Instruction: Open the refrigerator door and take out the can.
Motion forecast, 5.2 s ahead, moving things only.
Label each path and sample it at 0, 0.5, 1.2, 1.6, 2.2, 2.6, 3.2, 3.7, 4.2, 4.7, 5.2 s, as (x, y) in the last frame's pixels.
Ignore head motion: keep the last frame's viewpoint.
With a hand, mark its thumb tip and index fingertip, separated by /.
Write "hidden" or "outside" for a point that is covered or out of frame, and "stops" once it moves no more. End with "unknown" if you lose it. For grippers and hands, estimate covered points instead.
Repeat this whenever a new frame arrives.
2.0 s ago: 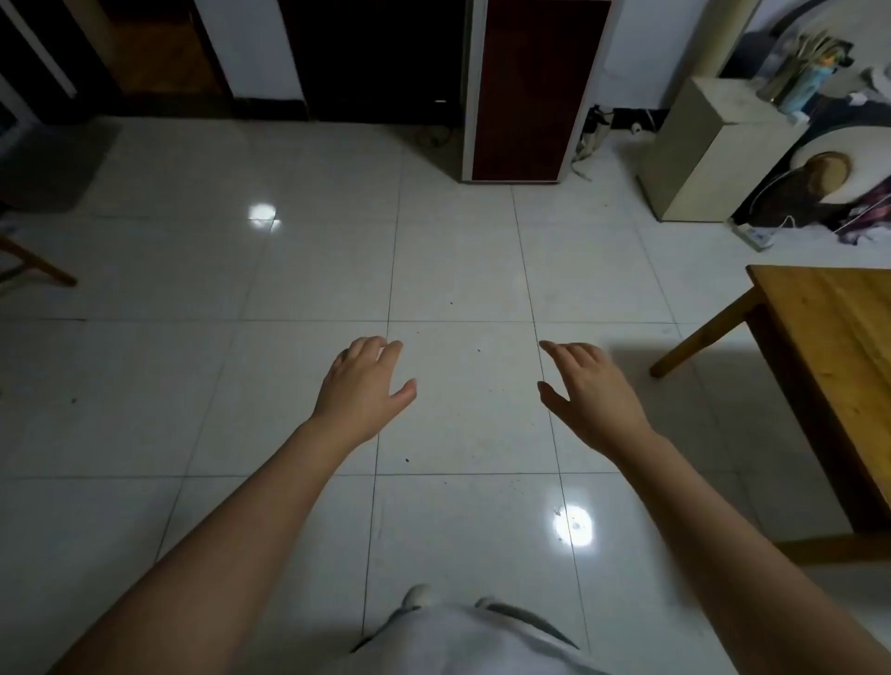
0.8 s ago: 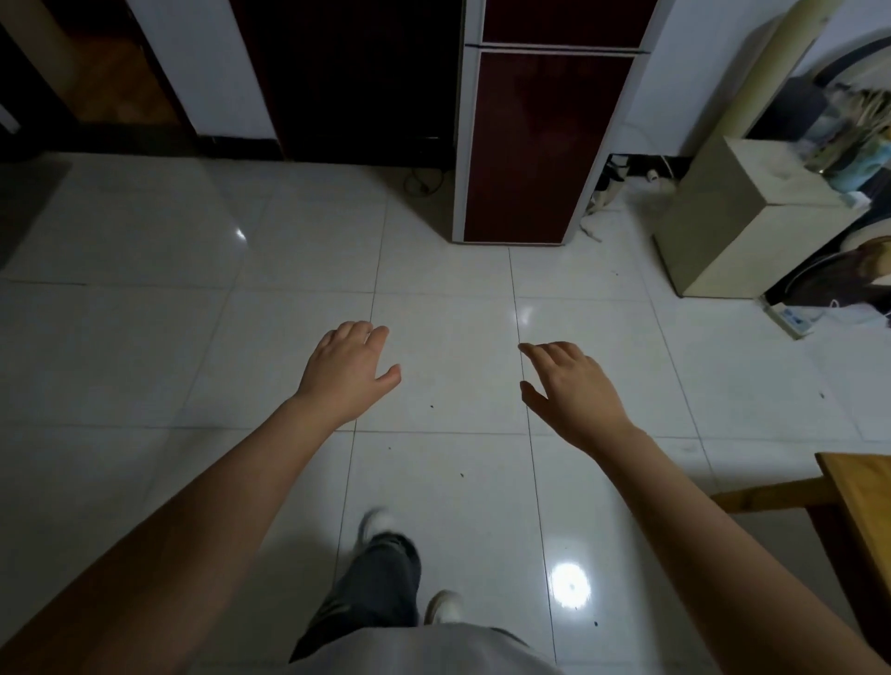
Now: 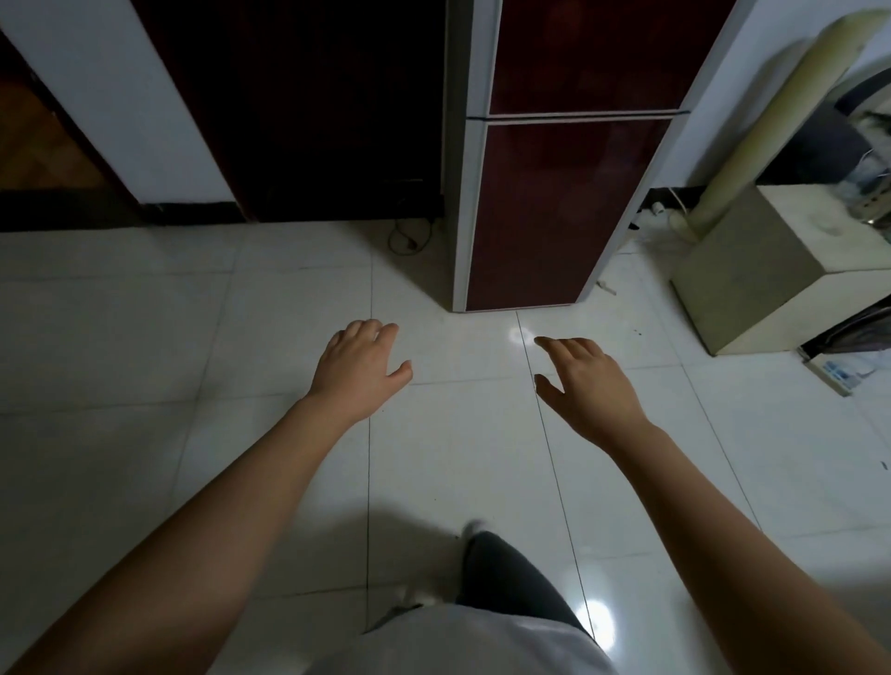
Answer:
dark red upper refrigerator door: (606, 56) (606, 56) (606, 56) (606, 56) (606, 56) (606, 56) outside outside outside outside outside
left hand: (408, 356)/(394, 320) (401, 213)/(389, 191) (420, 117)/(411, 100) (435, 51)/(431, 30) outside outside outside outside (480, 9)/outside (505, 41)/outside (561, 74)/(593, 18)
right hand: (536, 375)/(540, 335) (501, 219)/(506, 193) (490, 127)/(496, 107) (500, 61)/(513, 34) outside outside outside outside outside outside outside

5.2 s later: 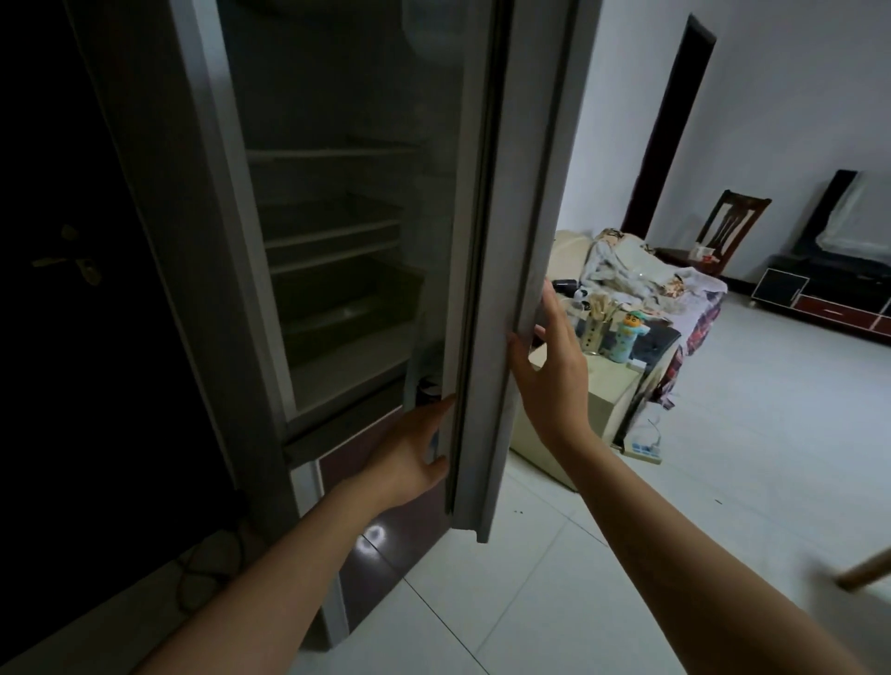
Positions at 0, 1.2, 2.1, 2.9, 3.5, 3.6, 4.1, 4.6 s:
dark red upper refrigerator door: (494, 250) (606, 239) (613, 246) (604, 262) (607, 267) (608, 268) (608, 264) (610, 253)
blue Pepsi can: (429, 399) (429, 399) (429, 399) (611, 381) (602, 379) (603, 378) (604, 359) (602, 350)
left hand: (454, 454)/(457, 388) (676, 437)/(673, 375) (698, 415)/(701, 360) (601, 405)/(580, 365) (604, 407)/(577, 387) (605, 408)/(580, 387) (610, 386)/(583, 362) (607, 372)/(574, 343)
right hand: (508, 334)/(539, 277) (742, 350)/(769, 296) (744, 350)/(759, 300) (688, 393)/(731, 346) (683, 390)/(728, 348) (683, 389)/(729, 348) (682, 389)/(725, 352) (703, 380)/(730, 354)

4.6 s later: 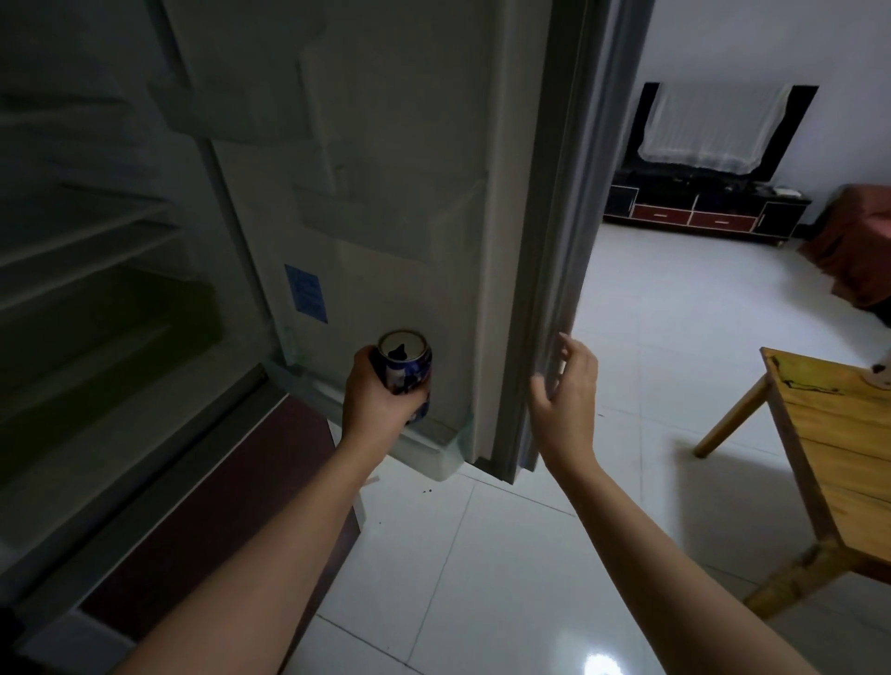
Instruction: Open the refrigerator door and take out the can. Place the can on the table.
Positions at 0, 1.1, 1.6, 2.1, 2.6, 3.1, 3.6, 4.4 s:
dark red upper refrigerator door: (411, 223) (351, 290) (183, 332) (51, 295) outside outside (51, 319) (51, 319)
blue Pepsi can: (405, 372) (200, 597) outside outside outside outside outside outside
left hand: (430, 385)/(386, 354) (265, 532)/(182, 502) outside outside outside outside outside (440, 630)/(405, 540)
right hand: (535, 371)/(558, 332) (434, 440)/(440, 393) (178, 559)/(186, 464) outside outside outside outside (464, 632)/(447, 606)

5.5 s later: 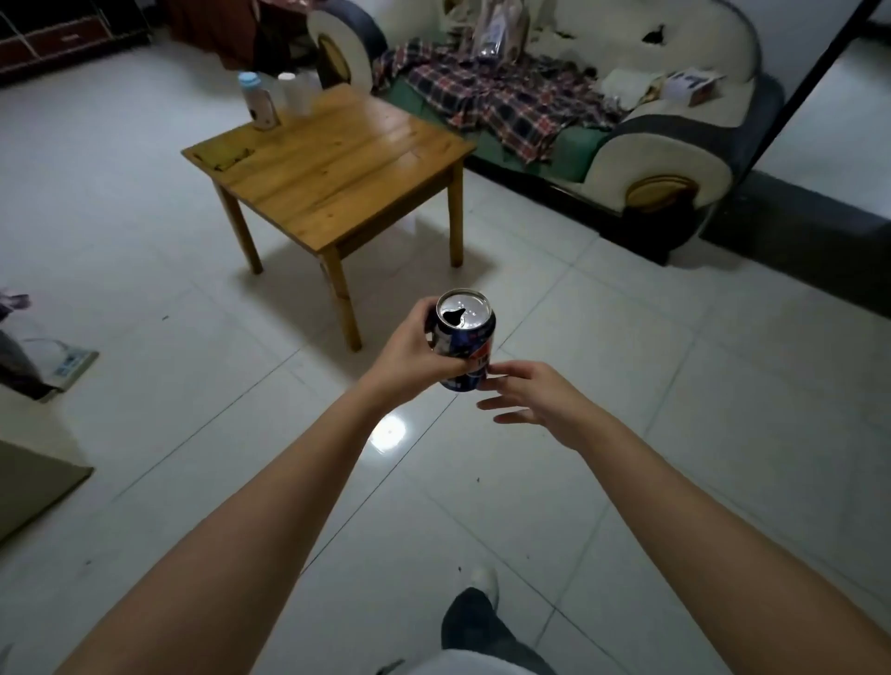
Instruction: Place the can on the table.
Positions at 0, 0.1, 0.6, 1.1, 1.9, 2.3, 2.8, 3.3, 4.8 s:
blue Pepsi can: (462, 340) (497, 319) (580, 254) (601, 152) (592, 54) (533, 31) (418, 27) (358, 32) (361, 111)
left hand: (480, 365)/(458, 306) (511, 347)/(488, 288) (581, 285)/(567, 236) (603, 184)/(593, 150) (592, 82)/(579, 59) (537, 56)/(516, 40) (425, 53)/(404, 35) (370, 59)/(345, 44) (371, 131)/(357, 123)
right hand: (496, 384)/(483, 370) (523, 365)/(510, 353) (594, 311)/(573, 302) (612, 212)/(596, 209) (599, 103)/(585, 107) (539, 79)/(528, 80) (430, 71)/(421, 79) (376, 76)/(368, 85) (377, 136)/(374, 134)

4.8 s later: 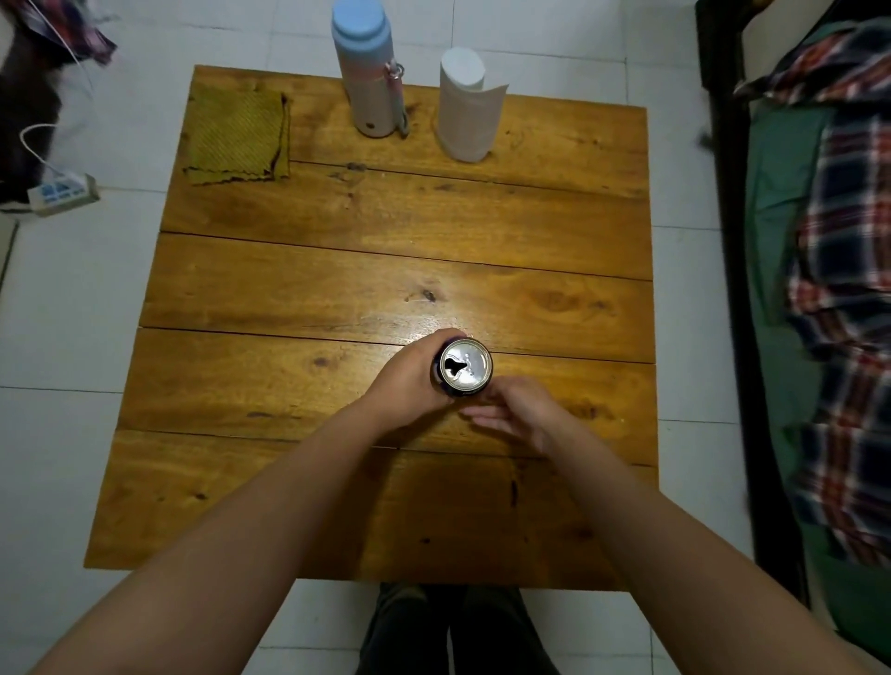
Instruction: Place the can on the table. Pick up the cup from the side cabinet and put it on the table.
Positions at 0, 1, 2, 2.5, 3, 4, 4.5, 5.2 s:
left hand: (457, 401)/(465, 340) (380, 375)/(371, 310) outside outside outside outside outside outside
right hand: (482, 393)/(473, 391) (514, 338)/(505, 325) outside outside outside outside outside outside

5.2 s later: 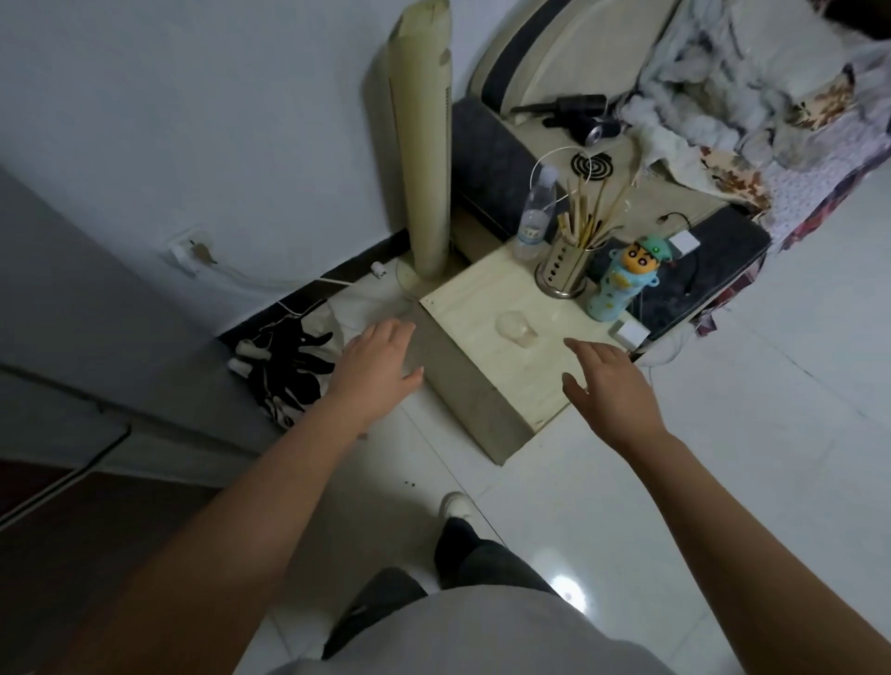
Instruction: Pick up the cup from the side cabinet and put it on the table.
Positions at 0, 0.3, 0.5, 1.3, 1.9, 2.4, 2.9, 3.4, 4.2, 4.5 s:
clear plastic cup: (517, 328) (517, 328) (517, 328) (517, 328) (533, 333) (530, 331) (567, 314) (650, 385) outside outside
left hand: (422, 361)/(413, 315) (458, 311)/(451, 273) (477, 300)/(478, 266) (497, 313)/(506, 292) (492, 334)/(502, 309) (490, 334)/(501, 308) (527, 329)/(540, 315) (595, 388)/(621, 383) outside outside
right hand: (567, 376)/(571, 341) (578, 332)/(587, 302) (584, 329)/(596, 304) (558, 348)/(577, 332) (519, 339)/(557, 318) (517, 333)/(549, 315) (548, 315)/(591, 296) (616, 381)/(696, 377) outside unknown

